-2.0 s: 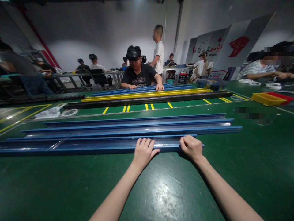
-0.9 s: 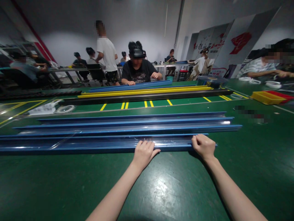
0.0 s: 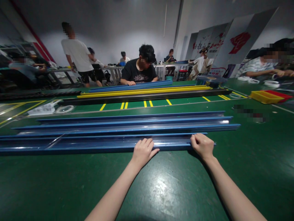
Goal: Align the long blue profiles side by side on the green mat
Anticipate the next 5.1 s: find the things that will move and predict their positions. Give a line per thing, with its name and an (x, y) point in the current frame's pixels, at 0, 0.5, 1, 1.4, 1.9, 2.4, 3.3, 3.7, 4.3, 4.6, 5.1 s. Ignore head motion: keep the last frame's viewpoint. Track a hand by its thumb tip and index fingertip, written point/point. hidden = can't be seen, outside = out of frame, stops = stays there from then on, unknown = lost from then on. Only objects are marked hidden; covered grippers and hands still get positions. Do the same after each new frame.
long blue channel profile: (86, 144) (86, 144) (84, 144) (86, 143) (85, 144) (86, 143) (100, 143) stops
left hand: (159, 150)/(153, 145) (159, 149)/(154, 143) (158, 148)/(152, 146) (158, 148)/(152, 147) (158, 148)/(151, 147) (158, 148)/(152, 147) (155, 147)/(151, 139) (155, 147)/(151, 141) (155, 147)/(149, 145) stops
right hand: (193, 136)/(195, 144) (192, 136)/(195, 144) (175, 145)/(180, 145) (170, 147)/(176, 147) (170, 147)/(176, 147) (166, 147)/(170, 147) (185, 142)/(189, 142) (177, 145)/(181, 143) (175, 143)/(178, 144) stops

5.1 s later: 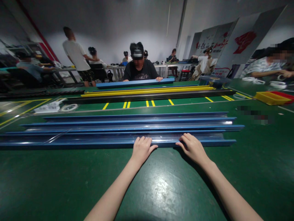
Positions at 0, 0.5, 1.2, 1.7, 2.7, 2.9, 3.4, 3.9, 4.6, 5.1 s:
long blue channel profile: (105, 141) (105, 141) (103, 141) (108, 141) (127, 140) (130, 141) (145, 141) (143, 140) (141, 141) (138, 141)
left hand: (158, 146)/(150, 145) (157, 145)/(150, 143) (157, 145)/(150, 143) (156, 145)/(152, 139) (156, 146)/(151, 139) (156, 146)/(151, 138) (158, 148)/(154, 141) (158, 147)/(152, 142) (157, 146)/(151, 144) (157, 145)/(151, 144)
right hand: (177, 143)/(180, 143) (176, 144)/(181, 143) (170, 144)/(173, 143) (170, 142)/(174, 142) (169, 145)/(174, 144) (169, 144)/(175, 144) (181, 143)/(187, 143) (181, 143)/(186, 143) (181, 143)/(186, 144) (177, 145)/(183, 144)

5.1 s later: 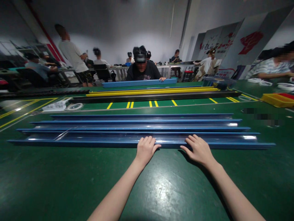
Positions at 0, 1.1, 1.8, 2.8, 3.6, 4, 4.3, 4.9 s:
long blue channel profile: (142, 141) (166, 142) (166, 141) (166, 141) (166, 141) (165, 141) (166, 141) (171, 141)
right hand: (181, 146)/(186, 145) (190, 145)/(196, 145) (175, 146)/(179, 147) (176, 147)/(178, 146) (176, 147)/(178, 146) (176, 147)/(178, 147) (175, 147)/(178, 147) (174, 144)/(178, 145)

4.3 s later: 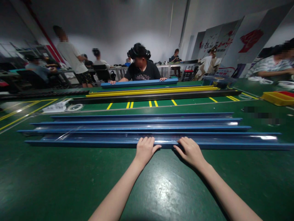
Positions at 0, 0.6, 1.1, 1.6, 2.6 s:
long blue channel profile: (165, 141) (171, 141) (185, 142) stops
right hand: (175, 146)/(178, 146) (174, 144)/(178, 145) (189, 144)/(193, 143) (174, 148)/(175, 145) (175, 147)/(176, 145)

